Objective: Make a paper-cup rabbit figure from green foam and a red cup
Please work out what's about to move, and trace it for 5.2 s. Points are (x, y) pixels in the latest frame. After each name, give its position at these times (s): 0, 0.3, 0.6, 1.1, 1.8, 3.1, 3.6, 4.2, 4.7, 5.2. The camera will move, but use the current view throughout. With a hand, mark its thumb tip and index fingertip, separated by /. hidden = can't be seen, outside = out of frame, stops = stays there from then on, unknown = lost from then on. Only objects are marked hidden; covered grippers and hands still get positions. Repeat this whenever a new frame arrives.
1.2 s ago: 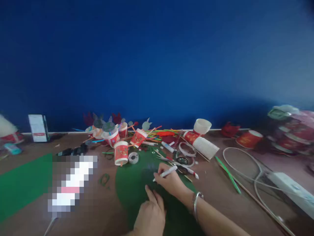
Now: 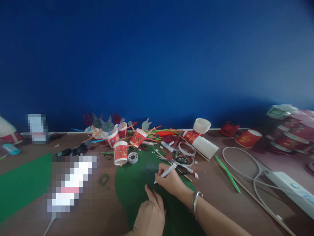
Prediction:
white marker with purple band: (166, 172) (166, 172) (167, 171) (165, 173) (166, 172) (165, 171) (166, 171) (180, 160) (195, 152) (185, 152)
left hand: (158, 207)/(154, 192) (158, 207)/(154, 192) (158, 206)/(154, 192) (157, 206)/(153, 191) (157, 206)/(153, 191) (157, 207)/(154, 192) (157, 207)/(153, 192) (157, 207)/(154, 192) (157, 210)/(154, 194) (157, 178)/(157, 181)
right hand: (158, 175)/(162, 178) (158, 174)/(161, 176) (157, 173)/(161, 176) (156, 175)/(161, 177) (157, 174)/(161, 177) (156, 173)/(160, 176) (156, 172)/(161, 176) (168, 155)/(172, 163) (186, 145)/(183, 150) (176, 146)/(174, 149)

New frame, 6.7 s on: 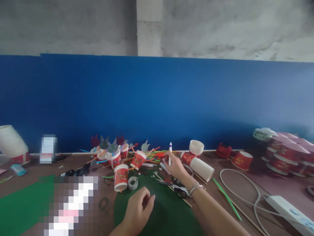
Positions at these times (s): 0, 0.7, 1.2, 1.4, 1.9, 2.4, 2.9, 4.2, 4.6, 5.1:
white marker with purple band: (170, 154) (161, 175) (160, 181) (161, 182) (162, 184) (166, 165) (171, 165) (171, 165) hidden hidden
black-handled scissors: (179, 190) (179, 190) (179, 190) (179, 190) (179, 190) (179, 190) (175, 185) (190, 182) (192, 174) (181, 177)
curved green foam piece: (155, 193) (155, 193) (155, 193) (155, 193) (155, 193) (155, 193) (151, 192) (157, 176) (160, 169) (159, 158)
small tape roll: (133, 183) (133, 183) (133, 183) (133, 183) (133, 183) (133, 183) (133, 183) (137, 189) (137, 198) (140, 200)
left hand: (151, 195)/(151, 202) (143, 182)/(146, 182) (144, 184)/(144, 196) (145, 186)/(146, 198) (148, 187)/(147, 199) (155, 206)/(154, 197) (145, 219)/(152, 210) (150, 184)/(155, 190) (156, 182)/(161, 178) (153, 168)/(151, 169)
right hand: (166, 161)/(164, 157) (167, 166)/(159, 173) (160, 172)/(156, 184) (161, 172)/(157, 184) (160, 176)/(157, 187) (169, 170)/(172, 165) (183, 188)/(174, 183) (188, 185)/(183, 185) (191, 178)/(188, 178) (179, 186)/(176, 180)

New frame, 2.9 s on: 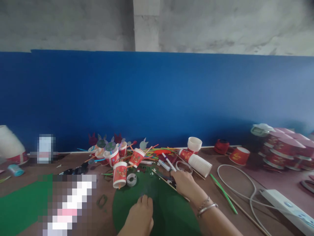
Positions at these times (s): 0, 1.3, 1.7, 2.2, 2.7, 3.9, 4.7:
black-handled scissors: (172, 182) (186, 179) (189, 172) (180, 174) (176, 174) (174, 172) (171, 171)
curved green foam piece: (148, 189) (152, 175) (155, 167) (154, 156) (155, 155) hidden (157, 157)
small tape roll: (132, 179) (135, 187) (135, 196) (138, 197) (141, 199) stops
left hand: (144, 216)/(151, 206) (148, 181)/(154, 187) (154, 180)/(158, 176) (151, 165)/(149, 167) (150, 164)/(149, 165) unknown
right hand: (181, 184)/(172, 180) (185, 181)/(181, 182) (188, 175)/(185, 175) (177, 183)/(173, 177) (172, 183)/(170, 182) (166, 181)/(166, 182) (160, 178)/(158, 178)

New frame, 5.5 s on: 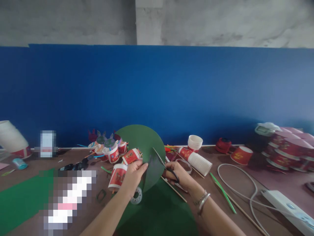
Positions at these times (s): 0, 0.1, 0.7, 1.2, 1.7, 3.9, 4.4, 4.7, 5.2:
black-handled scissors: (166, 168) (166, 168) (171, 172) (170, 174) (164, 164) (163, 168) (164, 171) stops
curved green foam piece: (151, 153) (151, 153) (153, 152) (154, 154) (155, 148) (152, 159) (151, 161) stops
left hand: (150, 163)/(152, 166) (151, 163)/(151, 167) (146, 161)/(146, 166) (147, 164)/(146, 169) (147, 163)/(149, 163) (146, 162)/(143, 166) unknown
right hand: (161, 174)/(164, 178) (162, 174)/(164, 178) (167, 180)/(162, 164) (168, 183)/(162, 171) (157, 170)/(162, 161) (158, 171)/(160, 177) (160, 177)/(159, 179) (160, 177)/(160, 180) (157, 177)/(158, 178)

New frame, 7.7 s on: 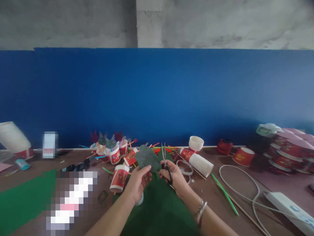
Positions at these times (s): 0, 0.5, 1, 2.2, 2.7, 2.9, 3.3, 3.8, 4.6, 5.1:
black-handled scissors: (166, 166) (172, 161) (160, 175) (160, 177) stops
curved green foam piece: (148, 160) (151, 163) (149, 158) (152, 162) (153, 163) (154, 163) stops
left hand: (151, 166)/(148, 165) (148, 164)/(144, 163) (145, 162)/(141, 163) (148, 165)/(144, 168) (149, 167)/(146, 169) (150, 167)/(146, 170) (152, 168)/(148, 170) (149, 164)/(148, 165) (150, 166)/(147, 171) (151, 166)/(146, 175)
right hand: (159, 171)/(160, 166) (165, 165)/(165, 159) (156, 184)/(155, 181) (157, 184)/(156, 185) (156, 184)/(156, 184) (155, 183)/(156, 184) (154, 183)/(156, 184) (154, 182)/(160, 185) (152, 184)/(154, 185) (151, 182)/(155, 186)

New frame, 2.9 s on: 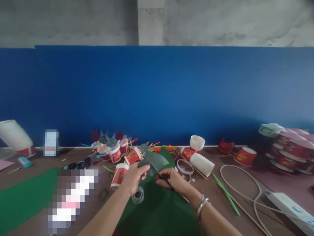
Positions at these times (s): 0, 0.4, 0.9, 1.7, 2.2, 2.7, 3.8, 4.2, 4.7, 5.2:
black-handled scissors: (160, 176) (159, 175) (160, 175) (161, 177) (160, 177) (160, 177) (161, 178) (161, 177) (162, 176) (166, 182)
curved green foam piece: (155, 162) (156, 162) (157, 162) (157, 164) (156, 163) (157, 163) (157, 164) (157, 164) (156, 166) (155, 169)
left hand: (151, 166)/(147, 169) (153, 167)/(149, 169) (149, 163)/(148, 164) (151, 165)/(148, 170) (151, 165)/(147, 174) (153, 166)/(148, 175) (154, 166)/(148, 175) (153, 167)/(147, 174) (152, 167)/(147, 174) (147, 161)/(148, 160)
right hand: (156, 182)/(156, 183) (155, 181)/(156, 183) (154, 181)/(161, 184) (152, 183)/(154, 184) (151, 181)/(155, 185) (152, 181)/(154, 183) (158, 183)/(156, 183) (160, 182)/(159, 183) (160, 182)/(160, 183) (162, 187)/(162, 188)

